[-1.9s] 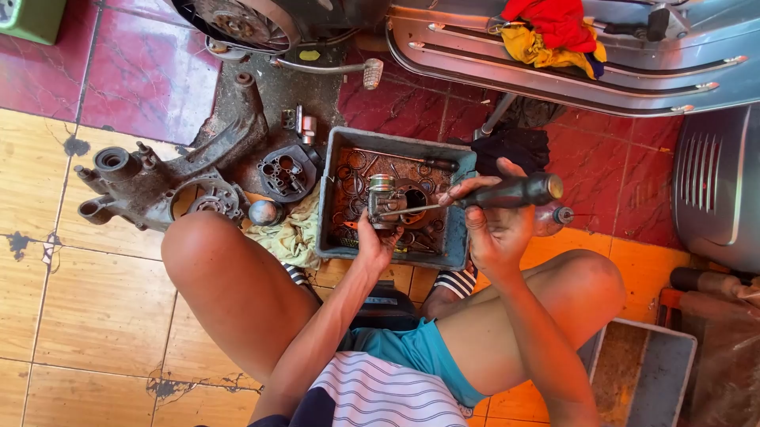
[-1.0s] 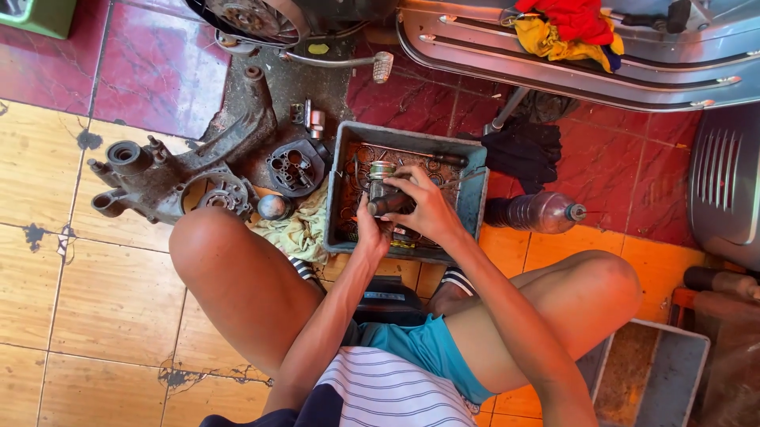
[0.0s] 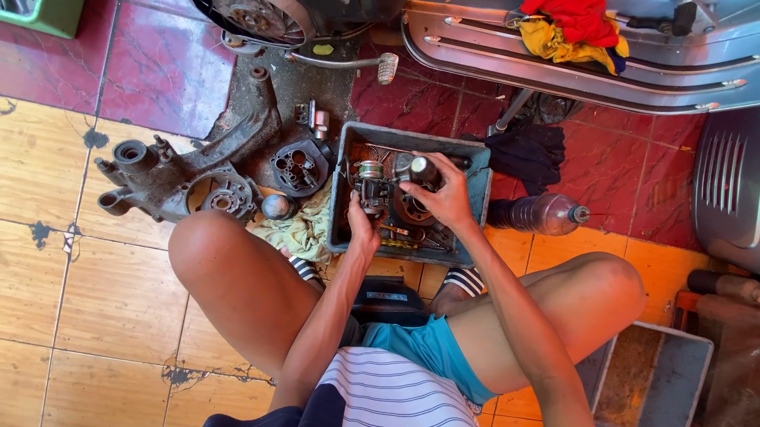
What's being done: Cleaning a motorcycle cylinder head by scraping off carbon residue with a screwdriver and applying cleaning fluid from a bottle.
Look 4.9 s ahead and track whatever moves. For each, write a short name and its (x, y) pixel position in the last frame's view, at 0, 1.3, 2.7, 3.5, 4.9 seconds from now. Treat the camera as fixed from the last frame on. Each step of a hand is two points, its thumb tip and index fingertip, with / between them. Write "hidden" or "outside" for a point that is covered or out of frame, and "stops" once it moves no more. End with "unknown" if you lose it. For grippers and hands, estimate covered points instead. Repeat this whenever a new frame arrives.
black-handled screwdriver: (419, 176) (454, 201) (449, 224) (435, 207) (391, 192)
carburetor body with round metal collar: (372, 186) (373, 197) (374, 204) hidden hidden
gray metal carburetor bowl: (405, 168) (412, 171) (416, 180) (380, 178) (359, 198)
left hand: (357, 186)/(366, 192) (363, 195)/(365, 205) (356, 189)/(344, 187) (406, 188)/(370, 159) (376, 205)/(348, 186)
right hand: (397, 187)/(411, 157) (428, 152)/(427, 163) (435, 158)/(425, 177) (419, 170)/(417, 165) (389, 204)/(382, 188)

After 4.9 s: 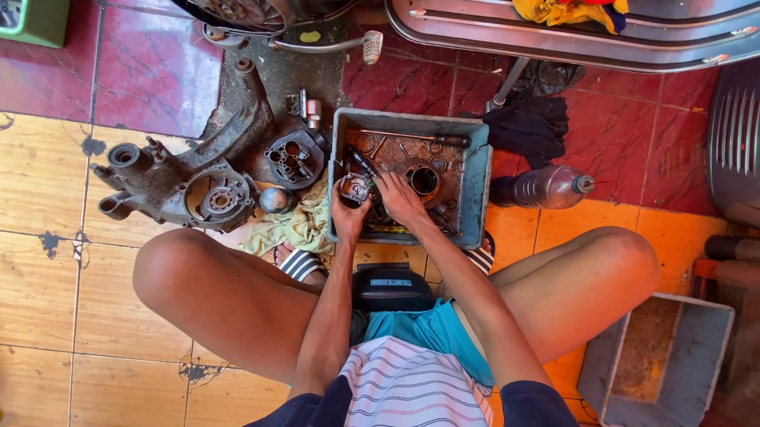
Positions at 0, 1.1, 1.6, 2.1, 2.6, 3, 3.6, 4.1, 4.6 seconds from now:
gray metal carburetor bowl: (354, 190) (361, 192) (363, 195) (364, 195) (363, 192) (356, 178) (398, 151) (394, 160) (389, 162)
paintbrush with yellow and orange handle: hidden hidden hidden hidden hidden hidden (518, 109) (453, 182) (444, 187)
left hand: (372, 195)/(342, 177) (377, 198)/(349, 180) (379, 198)/(350, 179) (381, 201)/(352, 180) (380, 196)/(351, 177) (375, 183)/(340, 165) (422, 176)/(388, 125) (415, 179)/(392, 125) (412, 179)/(382, 132)
right hand: (385, 194)/(377, 177) (393, 241)/(402, 229) (388, 238)/(397, 227) (387, 234)/(394, 225) (386, 238)/(392, 233) (402, 231)/(402, 234) (476, 132)/(493, 108) (433, 184)/(435, 177) (421, 184)/(420, 178)

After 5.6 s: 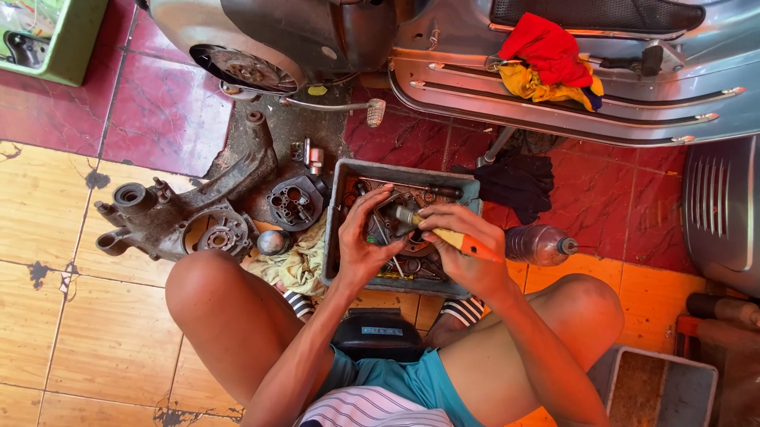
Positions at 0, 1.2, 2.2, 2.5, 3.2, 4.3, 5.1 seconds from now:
paintbrush with yellow and orange handle: (446, 235) (427, 251) (440, 248) (450, 231) (451, 235) (435, 246) (451, 226)
left hand: (414, 232)/(390, 193) (401, 222)/(374, 194) (413, 232)/(378, 189) (414, 242)/(387, 193) (379, 235)/(403, 188) (365, 210)/(400, 197) (380, 220)/(403, 192)
right hand: (420, 230)/(419, 222) (408, 245)/(403, 235) (420, 235)/(414, 231) (427, 227)/(424, 217) (425, 231)/(425, 226) (421, 238)/(411, 232) (428, 232)/(430, 227)

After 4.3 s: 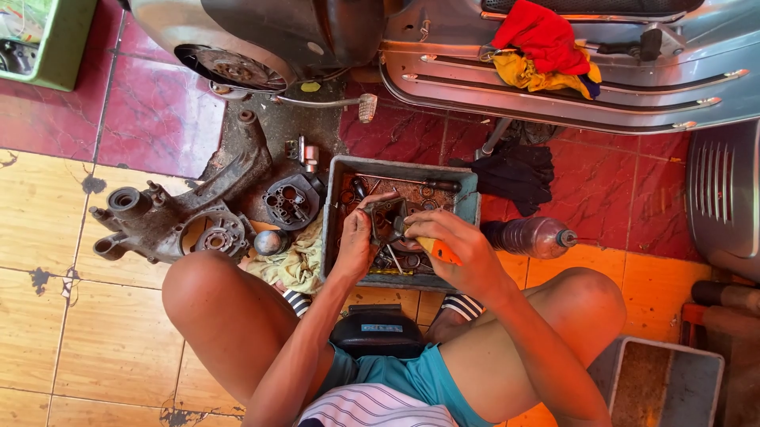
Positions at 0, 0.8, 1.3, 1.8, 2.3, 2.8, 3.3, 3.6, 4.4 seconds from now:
paintbrush with yellow and orange handle: (427, 243) (443, 222) (447, 218) (450, 228) (452, 223) (451, 235) (433, 256) (430, 261) (425, 252)
left hand: (358, 208)/(393, 194) (373, 218)/(396, 189) (379, 225)/(392, 188) (356, 219)/(385, 183) (350, 215)/(391, 190) (362, 213)/(396, 193) (358, 206)/(391, 207) (361, 204)/(393, 217) (362, 207)/(391, 202)
right hand: (414, 235)/(403, 229) (421, 229)/(423, 224) (426, 225)/(427, 220) (421, 230)/(424, 223) (423, 226)/(424, 220) (422, 233)/(423, 227) (416, 251)/(408, 252) (417, 254)/(404, 254) (403, 249)/(396, 253)

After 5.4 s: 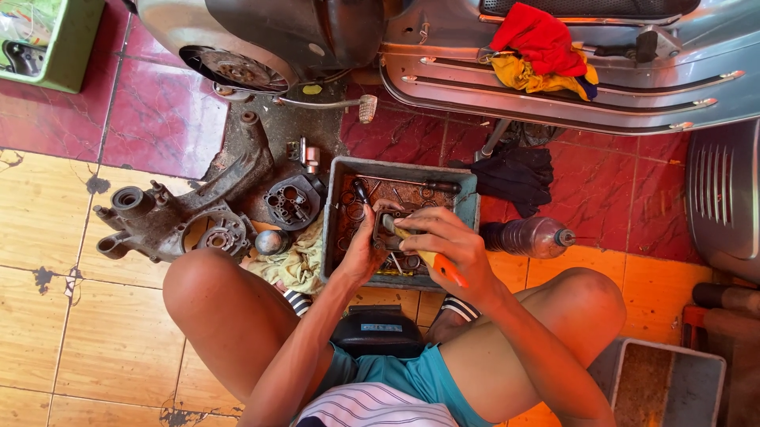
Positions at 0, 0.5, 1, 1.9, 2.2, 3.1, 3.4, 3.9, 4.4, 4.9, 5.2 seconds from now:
paintbrush with yellow and orange handle: (425, 253) (427, 246) (427, 244) (431, 239) (431, 238) (428, 247) (420, 264) (425, 275) (414, 272) (419, 267) (414, 272)
left hand: (363, 203)/(398, 205) (366, 206)/(398, 207) (360, 207)/(392, 204) (346, 211)/(378, 198) (346, 212)/(375, 197) (341, 209)/(376, 197) (341, 206)/(378, 195) (346, 208)/(380, 200) (350, 213)/(381, 205) (358, 208)/(392, 201) (358, 210)/(389, 204)
right hand: (407, 239)/(398, 247) (404, 240)/(401, 243) (405, 243)/(404, 245) (410, 233)/(408, 231) (408, 233)/(408, 231) (404, 241)/(403, 243) (396, 256)/(393, 259) (398, 268)/(396, 270) (396, 263)/(390, 266) (399, 257)/(393, 259) (396, 262)/(390, 265)

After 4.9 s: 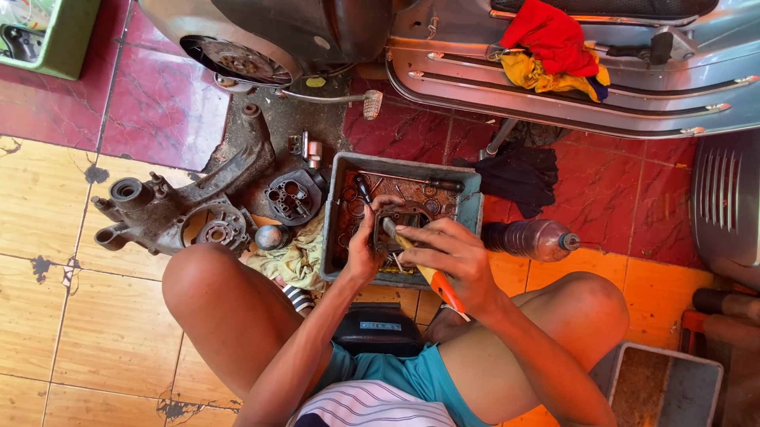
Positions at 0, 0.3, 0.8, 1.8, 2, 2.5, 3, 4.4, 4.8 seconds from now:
gray metal carburetor bowl: (394, 229) (397, 225) (399, 224) (391, 223) (391, 223) (390, 221) (389, 220) (388, 212) (397, 213)
paintbrush with yellow and orange handle: (424, 267) (418, 272) (428, 257) (430, 249) (429, 251) (432, 245) (438, 236) (438, 234) (444, 231)
left hand: (362, 205)/(396, 198) (362, 206)/(394, 201) (368, 202)/(397, 199) (357, 204)/(386, 198) (361, 207)/(390, 197) (360, 210)/(387, 199) (358, 209)/(386, 196) (360, 204)/(381, 184) (369, 214)/(384, 187)
right hand: (403, 257)/(397, 258) (400, 261)/(394, 264) (412, 242)/(398, 243) (422, 238)/(407, 240) (422, 234)/(403, 233) (419, 235)/(408, 232) (419, 232)/(415, 228) (414, 230)/(413, 227) (421, 222)/(422, 223)

